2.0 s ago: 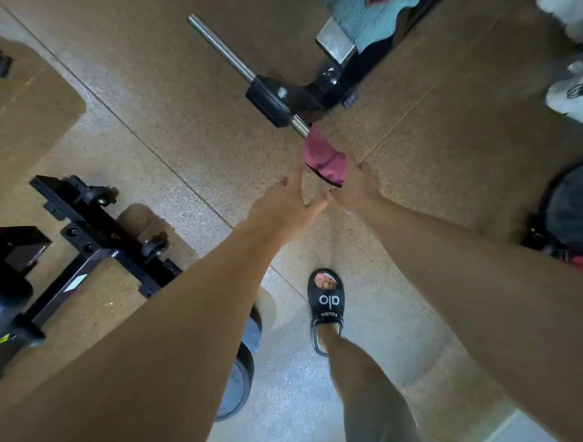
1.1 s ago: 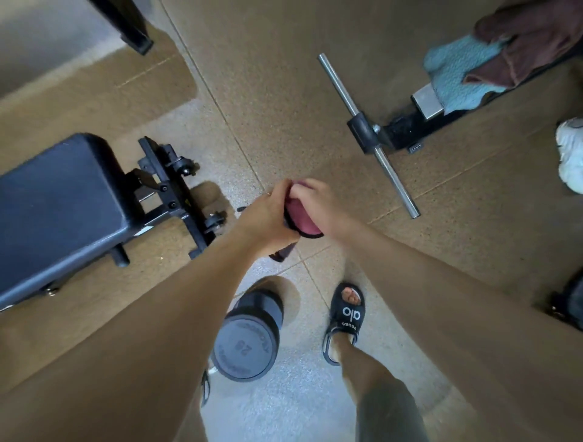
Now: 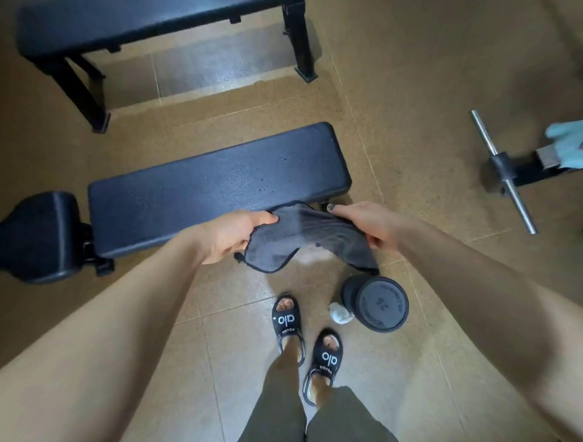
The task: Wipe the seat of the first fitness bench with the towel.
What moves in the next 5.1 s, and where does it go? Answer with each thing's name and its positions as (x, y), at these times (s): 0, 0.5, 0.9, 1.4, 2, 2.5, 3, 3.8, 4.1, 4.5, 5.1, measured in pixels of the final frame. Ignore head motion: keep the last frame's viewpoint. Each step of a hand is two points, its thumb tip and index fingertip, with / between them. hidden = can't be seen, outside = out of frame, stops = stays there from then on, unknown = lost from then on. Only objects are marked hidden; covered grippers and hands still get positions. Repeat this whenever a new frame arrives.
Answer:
gray and pink towel: (308, 235) (283, 254) (260, 234) (278, 187) (297, 182) (295, 161) (317, 157) (335, 163) (332, 181) (333, 181) (314, 139)
left hand: (275, 219)/(279, 229) (268, 241)/(249, 239) (236, 253)/(230, 230) (251, 179)/(253, 174) (263, 195)/(261, 186) stops
right hand: (324, 211)/(326, 227) (307, 228)/(308, 235) (276, 222)/(262, 217) (290, 188)/(292, 189) (279, 184)/(284, 167) (279, 160)/(281, 145) (302, 157)/(306, 146) (321, 162)/(324, 147) (318, 188)/(323, 172) (335, 160)/(340, 149) (298, 133)/(304, 130)

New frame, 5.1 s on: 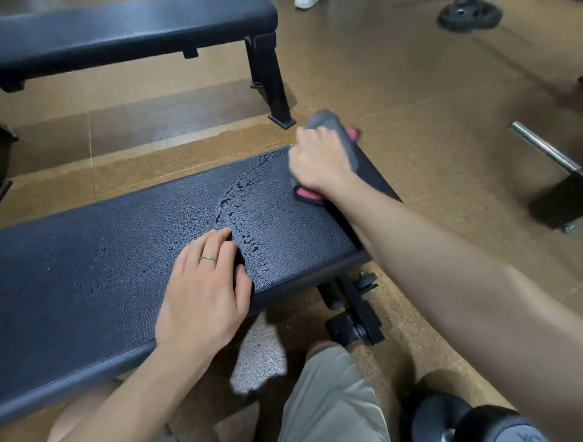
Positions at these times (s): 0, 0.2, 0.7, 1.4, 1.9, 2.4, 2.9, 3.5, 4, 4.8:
gray and pink towel: (326, 157) (254, 203) (298, 180) (373, 206) (381, 209) (269, 235) (264, 244) (276, 235) (280, 219) (220, 196)
left hand: (238, 267)/(230, 253) (236, 267)/(230, 255) (238, 267)/(230, 256) (237, 267)/(230, 256) (236, 266)/(228, 256) (231, 268)/(228, 254) (192, 274)/(190, 257) (142, 294)/(144, 282) (143, 297)/(147, 280) (142, 292)/(144, 272)
right hand: (298, 147)/(306, 145) (225, 212)/(216, 190) (265, 174)/(269, 160) (355, 196)/(353, 173) (359, 215)/(360, 191) (249, 255)/(243, 232) (250, 256)/(245, 224) (259, 231)/(267, 208) (251, 215)/(263, 192) (184, 178)/(204, 183)

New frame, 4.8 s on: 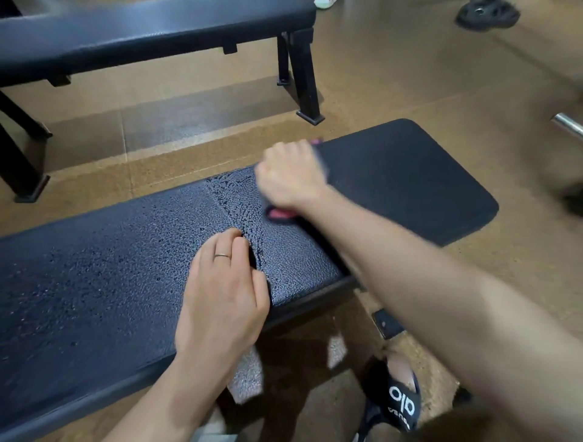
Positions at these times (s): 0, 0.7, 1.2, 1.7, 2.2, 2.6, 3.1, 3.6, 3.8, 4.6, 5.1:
gray and pink towel: (296, 180) (254, 222) (230, 271) (257, 267) (242, 263) (185, 248) (289, 194) (289, 193) (255, 201) (227, 262) (194, 266)
left hand: (248, 268)/(240, 251) (211, 294)/(205, 288) (138, 310)/(136, 291) (139, 314)/(139, 292) (134, 316)/(137, 297) (132, 315)/(135, 300) (134, 315)/(134, 306) (132, 316)/(132, 307) (137, 316)/(135, 305) (133, 320)/(133, 310) (128, 317)/(132, 311)
right hand: (267, 161)/(278, 168) (234, 232)/(221, 200) (209, 323)/(207, 284) (226, 315)/(227, 277) (216, 284)/(217, 241) (140, 253)/(126, 222) (248, 163)/(266, 166) (252, 159)/(266, 167) (213, 172)/(232, 180) (208, 269)/(201, 231) (156, 281)/(143, 244)

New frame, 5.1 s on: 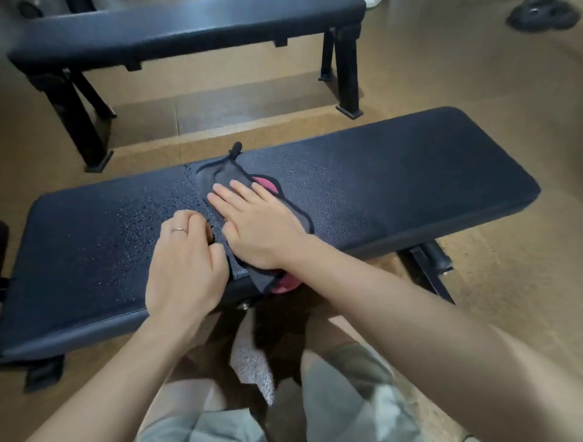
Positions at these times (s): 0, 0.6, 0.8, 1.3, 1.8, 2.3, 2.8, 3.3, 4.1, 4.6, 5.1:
gray and pink towel: (255, 217) (312, 171) (248, 187) (287, 189) (287, 210) (227, 244) (116, 232) (190, 191) (170, 216) (232, 206) (231, 221)
left hand: (209, 244)/(209, 243) (210, 243)/(207, 244) (208, 240)/(207, 241) (189, 238)/(191, 233) (83, 256)/(96, 254) (51, 270)/(58, 256) (31, 275)/(29, 250) (39, 273)/(46, 250) (43, 277)/(52, 249) stops
right hand: (227, 223)/(215, 194) (285, 144)/(295, 147) (209, 164)/(218, 163) (254, 186)/(264, 179) (254, 208)/(263, 186) (217, 273)/(205, 239) (77, 233)/(63, 211) (145, 167)/(167, 176) (124, 207)/(150, 183) (192, 207)/(205, 193) (198, 224)/(192, 195)

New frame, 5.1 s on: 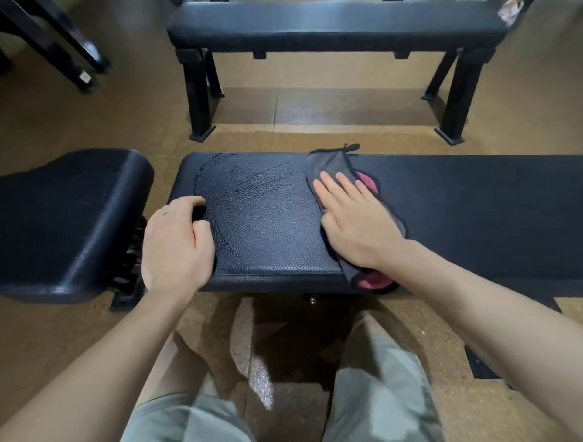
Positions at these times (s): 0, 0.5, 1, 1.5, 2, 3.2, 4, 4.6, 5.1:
gray and pink towel: (353, 217) (301, 181) (259, 186) (261, 209) (175, 236) (170, 244) (269, 194) (318, 244) (336, 245)
left hand: (195, 223)/(201, 202) (190, 222)/(198, 200) (191, 223)/(199, 206) (122, 229)/(131, 206) (87, 246)/(99, 221) (87, 251)/(102, 222) (89, 247)/(104, 221) (94, 248)/(104, 224) (86, 247)/(103, 225)
right hand: (328, 212)/(318, 183) (269, 152)/(265, 152) (230, 157)/(243, 160) (228, 198)/(238, 173) (139, 263)/(157, 250) (139, 265)/(166, 265) (244, 170)/(268, 156) (304, 256)/(314, 233) (329, 255)/(337, 232)

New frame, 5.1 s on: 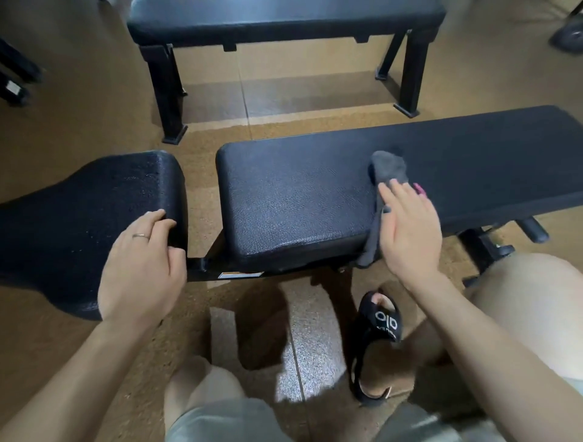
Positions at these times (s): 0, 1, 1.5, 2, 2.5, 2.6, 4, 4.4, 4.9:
gray and pink towel: (392, 202) (394, 172) (368, 194) (270, 209) (223, 209) (184, 211) (142, 175) (83, 188) (100, 198)
left hand: (168, 246)/(165, 225) (172, 243)/(170, 227) (170, 251)/(168, 231) (170, 246)/(171, 226) (104, 228)/(98, 211) (66, 238)/(50, 222) (18, 215)/(12, 193) (20, 218)/(13, 195) (13, 223)/(9, 196)
right hand: (391, 210)/(387, 193) (369, 161)/(375, 152) (348, 191)/(351, 171) (251, 212)/(241, 185) (211, 167)/(201, 152) (159, 175)/(152, 155) (108, 177)/(106, 156) (44, 192)/(47, 175) (42, 189)/(58, 188)

